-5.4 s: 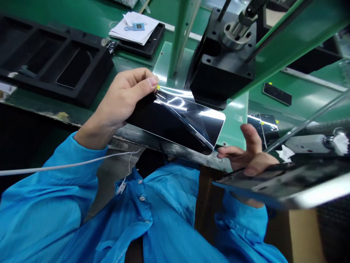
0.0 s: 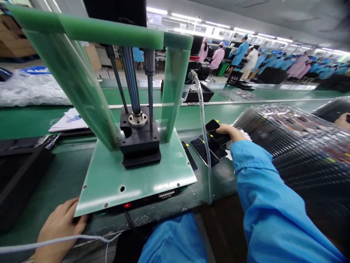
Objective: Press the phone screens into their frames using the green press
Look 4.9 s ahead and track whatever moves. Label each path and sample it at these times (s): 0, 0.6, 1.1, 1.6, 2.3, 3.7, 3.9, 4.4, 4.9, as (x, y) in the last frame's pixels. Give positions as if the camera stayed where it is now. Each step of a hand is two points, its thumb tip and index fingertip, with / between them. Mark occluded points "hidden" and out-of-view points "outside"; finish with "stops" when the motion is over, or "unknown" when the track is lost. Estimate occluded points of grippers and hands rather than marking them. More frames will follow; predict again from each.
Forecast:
black phone with yellow film tab: hidden hidden hidden hidden hidden (131, 154) (81, 211) outside (83, 173)
black phone with yellow film tab: (189, 156) (189, 156) hidden hidden hidden (221, 213) (178, 177) (140, 141) (139, 145)
left hand: (83, 210)/(84, 205) (82, 210)/(84, 205) (87, 207)/(87, 203) (86, 210)/(88, 203) (86, 208)/(86, 204) (128, 163)/(129, 154) (61, 240)/(71, 214) outside/(24, 234) (104, 212)/(90, 183)
right hand: (216, 130)/(217, 131) (207, 135)/(210, 134) (185, 158)/(184, 148) (184, 159)/(181, 148) unknown

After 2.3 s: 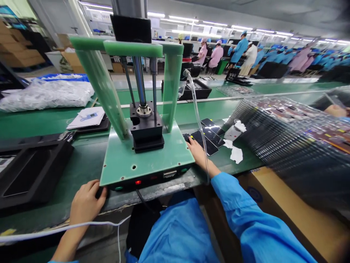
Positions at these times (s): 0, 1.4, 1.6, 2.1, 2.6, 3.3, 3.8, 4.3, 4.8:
black phone with yellow film tab: hidden (141, 137) (109, 173) (43, 183) (103, 156) outside (134, 173) (153, 168) (152, 162)
black phone with yellow film tab: hidden (214, 180) (179, 155) (146, 130) (146, 133) hidden hidden hidden hidden
left hand: (105, 186)/(104, 184) (139, 143)/(139, 137) (100, 188)/(102, 176) (59, 210)/(70, 191) (120, 187)/(109, 164) (9, 201)/outside (113, 171)/(111, 162) (130, 167)/(134, 166) (129, 168)/(133, 172)

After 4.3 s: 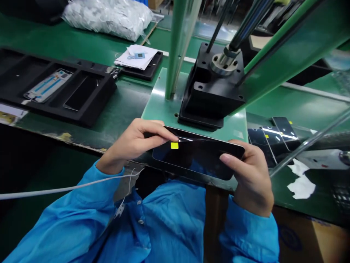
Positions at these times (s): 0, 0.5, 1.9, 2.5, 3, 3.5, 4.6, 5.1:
black phone with yellow film tab: (197, 153) (200, 146) (201, 147) (203, 149) (211, 153) (189, 141) hidden hidden
left hand: (170, 138)/(173, 138) (167, 139)/(171, 145) (185, 132)/(186, 137) (193, 87)/(216, 99) (168, 77)/(187, 100) (256, 189)/(271, 145) unknown
right hand: (216, 153)/(222, 158) (223, 155)/(225, 157) (221, 145)/(218, 136) (234, 148)/(224, 141) (230, 146)/(222, 140) (227, 150)/(218, 151) outside/(323, 204) (258, 141)/(274, 132)

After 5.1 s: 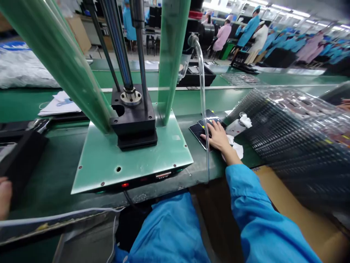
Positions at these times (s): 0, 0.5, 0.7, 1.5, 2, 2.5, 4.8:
black phone with yellow film tab: (201, 135) (196, 135) (193, 133) (193, 133) (193, 133) (193, 133) (191, 121)
black phone with yellow film tab: (212, 130) (206, 130) stops
right hand: (201, 134)/(207, 124) (195, 129)/(201, 121) (192, 126)/(199, 119) (217, 144)/(218, 141) (236, 140)/(234, 140) (225, 146)/(226, 143) (194, 128)/(196, 127)

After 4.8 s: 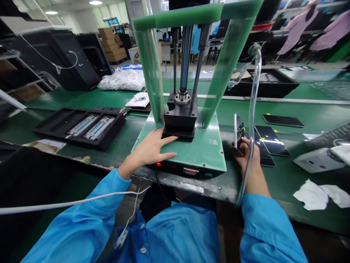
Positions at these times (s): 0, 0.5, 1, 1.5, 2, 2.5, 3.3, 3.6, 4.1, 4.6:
black phone with yellow film tab: hidden hidden hidden hidden hidden hidden hidden (182, 129) (134, 162) (139, 132)
black phone with yellow film tab: (239, 133) (236, 135) (234, 133) (236, 134) (235, 134) (236, 134) hidden hidden (199, 128) (188, 120)
left hand: (176, 155)/(177, 137) (175, 154)/(176, 138) (175, 154)/(176, 138) (175, 153)/(176, 138) (175, 153)/(176, 138) (175, 153)/(176, 138) (177, 151)/(177, 133) (182, 124)/(183, 119) (113, 171)/(125, 162) (138, 161)/(135, 144)

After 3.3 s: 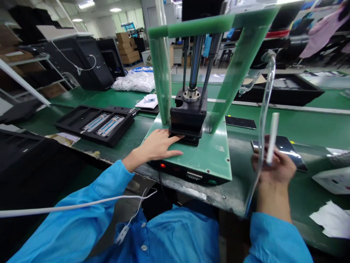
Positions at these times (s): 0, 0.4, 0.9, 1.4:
black phone with yellow film tab: hidden (188, 132) (138, 161) (146, 132)
black phone with yellow film tab: hidden hidden (196, 132) (187, 124)
left hand: (181, 154)/(183, 136) (188, 127)/(189, 122) (119, 167)/(130, 160) (143, 160)/(141, 144)

